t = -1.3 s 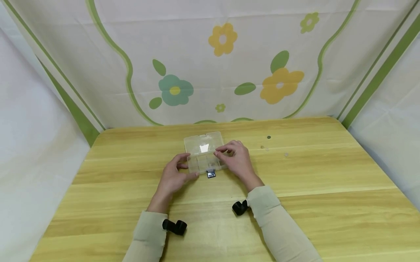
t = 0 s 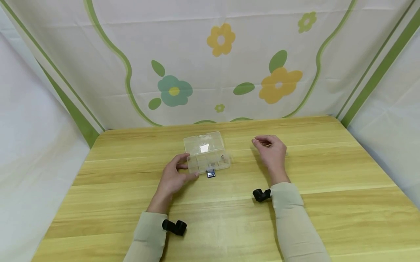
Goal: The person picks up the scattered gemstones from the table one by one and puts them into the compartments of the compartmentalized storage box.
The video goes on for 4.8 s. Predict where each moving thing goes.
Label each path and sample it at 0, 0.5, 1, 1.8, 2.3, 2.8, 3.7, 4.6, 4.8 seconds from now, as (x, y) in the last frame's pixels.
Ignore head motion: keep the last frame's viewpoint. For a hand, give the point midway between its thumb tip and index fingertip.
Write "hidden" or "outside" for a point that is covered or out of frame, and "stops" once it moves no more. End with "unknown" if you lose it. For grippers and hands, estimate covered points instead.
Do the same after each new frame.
pale blue translucent gemstone: (285, 154) (285, 154) (285, 154) (285, 154) (283, 155) (284, 154) (273, 149) (252, 150) (248, 150)
right hand: (255, 139) (272, 140) (287, 144) (290, 152) (288, 153) (288, 153) (277, 147) (256, 148) (252, 149)

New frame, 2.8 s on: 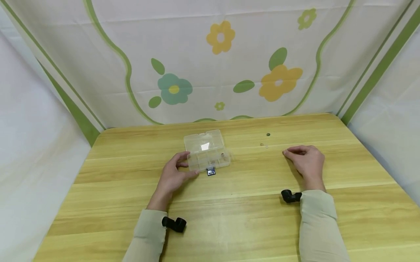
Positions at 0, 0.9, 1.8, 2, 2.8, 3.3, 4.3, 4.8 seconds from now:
pale blue translucent gemstone: (283, 152) (273, 147) (252, 147) (248, 148) (237, 150) (232, 152) (216, 157) (208, 162)
right hand: (288, 151) (277, 145) (256, 146) (252, 147) (239, 150) (235, 151) (217, 156) (208, 162)

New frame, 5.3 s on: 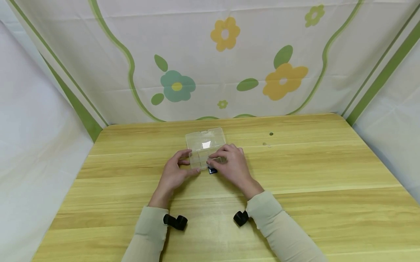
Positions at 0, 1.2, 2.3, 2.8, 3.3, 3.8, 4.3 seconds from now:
right hand: (208, 162) (213, 157) (254, 142) (267, 140) (274, 140) (273, 142) (272, 145)

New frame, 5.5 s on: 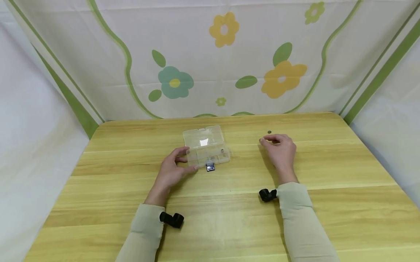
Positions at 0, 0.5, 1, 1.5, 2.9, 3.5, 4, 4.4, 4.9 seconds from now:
pale white gemstone: (260, 140) (248, 141) (238, 142) (229, 143) (215, 146) (207, 149) (204, 151) (203, 151) hidden
right hand: (264, 139) (251, 140) (241, 141) (231, 142) (216, 146) (207, 149) (204, 150) (203, 150) (209, 146)

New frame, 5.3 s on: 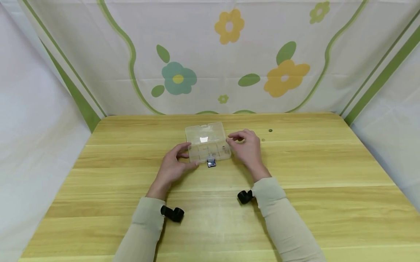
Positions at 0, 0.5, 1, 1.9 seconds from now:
right hand: (228, 138) (247, 138) (260, 137) (267, 139)

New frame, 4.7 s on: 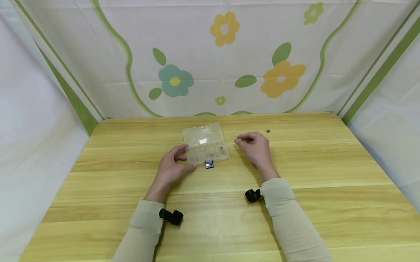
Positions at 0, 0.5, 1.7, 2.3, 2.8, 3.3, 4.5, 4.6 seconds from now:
small amber gemstone: (235, 141) (225, 143) (206, 151) (197, 157) (193, 159) hidden hidden hidden
right hand: (237, 139) (226, 142) (207, 151) (196, 158) (193, 160) (206, 148) (269, 131) (270, 130)

